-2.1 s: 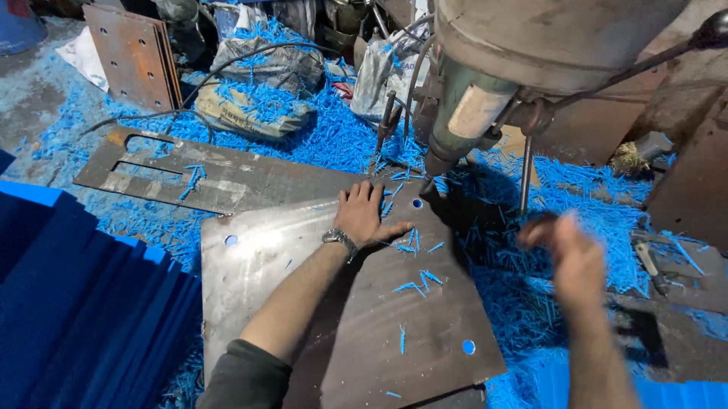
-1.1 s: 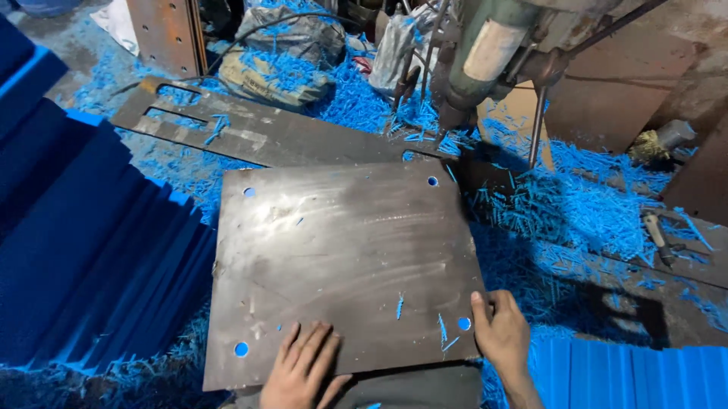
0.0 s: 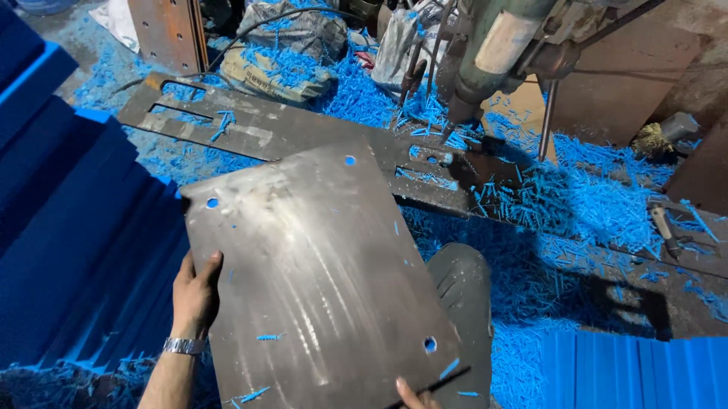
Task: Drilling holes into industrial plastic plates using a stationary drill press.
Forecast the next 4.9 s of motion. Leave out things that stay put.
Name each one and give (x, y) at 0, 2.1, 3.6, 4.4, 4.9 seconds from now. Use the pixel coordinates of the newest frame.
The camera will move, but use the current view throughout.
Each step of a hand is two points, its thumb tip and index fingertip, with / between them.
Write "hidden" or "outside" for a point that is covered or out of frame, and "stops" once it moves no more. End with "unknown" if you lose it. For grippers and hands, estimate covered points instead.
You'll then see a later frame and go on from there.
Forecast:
gray metal-faced plate with four corner holes: (318, 290) (384, 253) (381, 252) (384, 250) (382, 246)
drill press feed lever with black knob: (614, 25) (628, 23) (571, 142) (559, 140) (556, 136)
left hand: (220, 253)/(206, 242) (440, 164)/(417, 127) stops

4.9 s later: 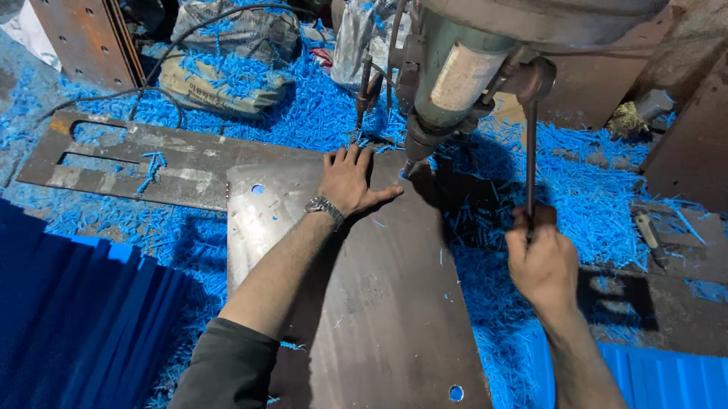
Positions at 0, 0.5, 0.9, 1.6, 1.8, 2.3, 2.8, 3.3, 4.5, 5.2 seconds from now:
drill press feed lever with black knob: (531, 161) (528, 163) (523, 163) (517, 157) (517, 156) (509, 149) (506, 143) (504, 128) (496, 123) (504, 110)
right hand: (527, 234)/(526, 227) (513, 221)/(519, 217) (507, 220)/(518, 217) (497, 211)/(510, 213) (492, 208)/(506, 212) (484, 197)/(498, 201) (479, 183)/(493, 183) (471, 179)/(486, 170) (469, 135)/(488, 141) (480, 130)/(493, 128)

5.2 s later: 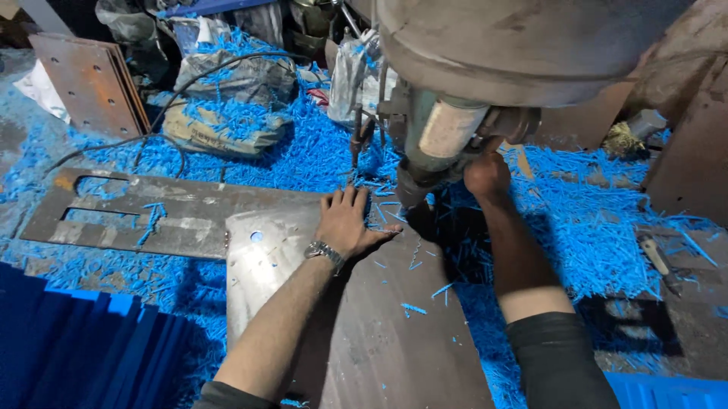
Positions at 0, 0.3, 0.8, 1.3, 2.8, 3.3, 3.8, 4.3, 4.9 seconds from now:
gray metal-faced plate with four corner holes: (353, 329) (353, 329) (353, 326) (355, 330) (356, 331) (355, 354) (358, 403) (346, 389) outside
drill press feed lever with black knob: (498, 139) (496, 132) (499, 126) (501, 130) (508, 139) (621, 119) stops
left hand: (399, 233)/(366, 191) (394, 235)/(366, 191) (395, 232)/(366, 188) (398, 230)/(364, 191) (396, 235)/(367, 193) (399, 245)/(363, 201) (390, 287)/(348, 243) outside outside
right hand: (476, 160)/(488, 157) (473, 143)/(479, 144) (471, 138)/(482, 141) (491, 120)/(496, 136) (477, 177)/(492, 183) (623, 176)/(609, 143) outside/(486, 384) outside outside

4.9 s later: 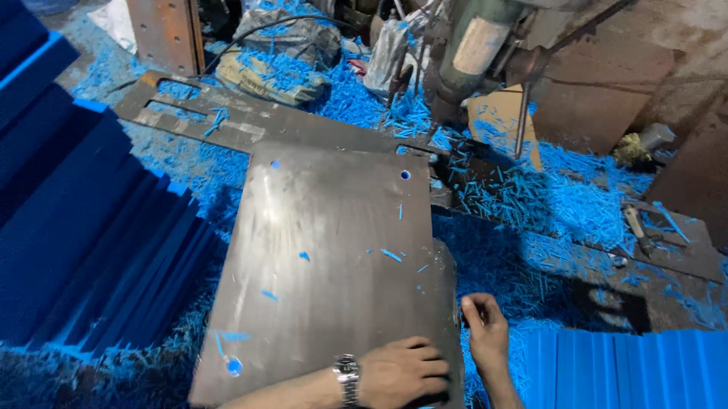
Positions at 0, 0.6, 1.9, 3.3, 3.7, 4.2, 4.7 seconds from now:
gray metal-faced plate with four corner holes: (330, 278) (299, 260) (358, 223) stops
drill press feed lever with black knob: (586, 27) (586, 27) (586, 27) (616, 26) (561, 69) (544, 103) (541, 102)
left hand: (426, 396)/(440, 390) (245, 352)/(233, 338) (260, 199)/(243, 173) (431, 168)/(408, 129) stops
right hand: (467, 306)/(465, 306) (425, 276)/(448, 224) (462, 304)/(502, 281) (671, 31)/(672, 7) (600, 127)/(610, 107) (544, 172)/(553, 171) (539, 171)/(547, 166)

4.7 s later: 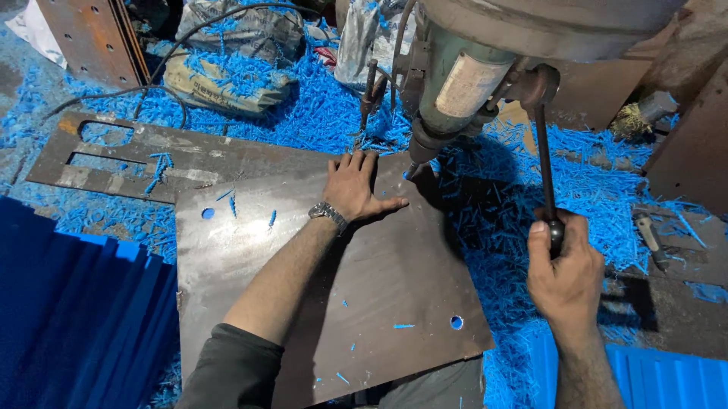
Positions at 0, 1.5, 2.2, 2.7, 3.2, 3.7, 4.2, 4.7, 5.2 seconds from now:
drill press feed lever with black knob: (545, 165) (530, 165) (532, 164) (526, 167) (520, 159) (517, 157) (514, 148) (513, 142) (510, 134)
right hand: (539, 229)/(548, 217) (515, 225)/(529, 221) (508, 223)/(526, 216) (503, 216)/(517, 214) (496, 213)/(511, 211) (490, 205)/(505, 205) (486, 194)/(502, 198) (483, 183)/(498, 185) (477, 165)/(496, 167)

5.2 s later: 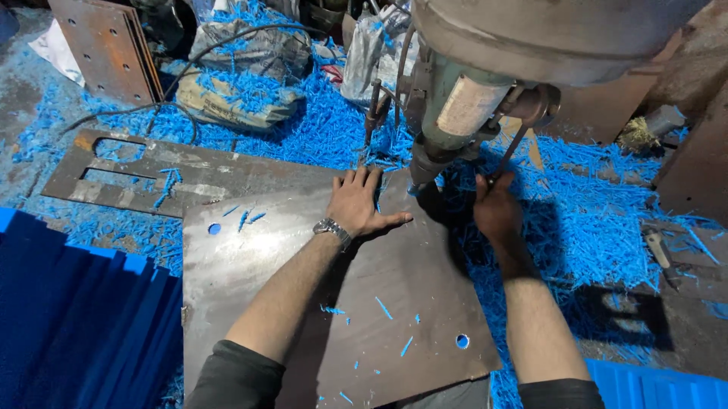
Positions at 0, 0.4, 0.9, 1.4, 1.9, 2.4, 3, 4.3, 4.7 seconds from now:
drill press feed lever with black knob: (511, 150) (510, 146) (506, 139) (509, 130) (517, 125) (521, 128) (524, 125) (524, 142) (589, 91)
right hand: (479, 180)/(497, 183) (477, 170)/(504, 168) (479, 155)/(510, 150) (484, 155)/(504, 144) (486, 136)/(494, 135) (513, 129)/(500, 122) (501, 129)/(476, 113) (485, 203)/(492, 199) (628, 138)/(643, 113)

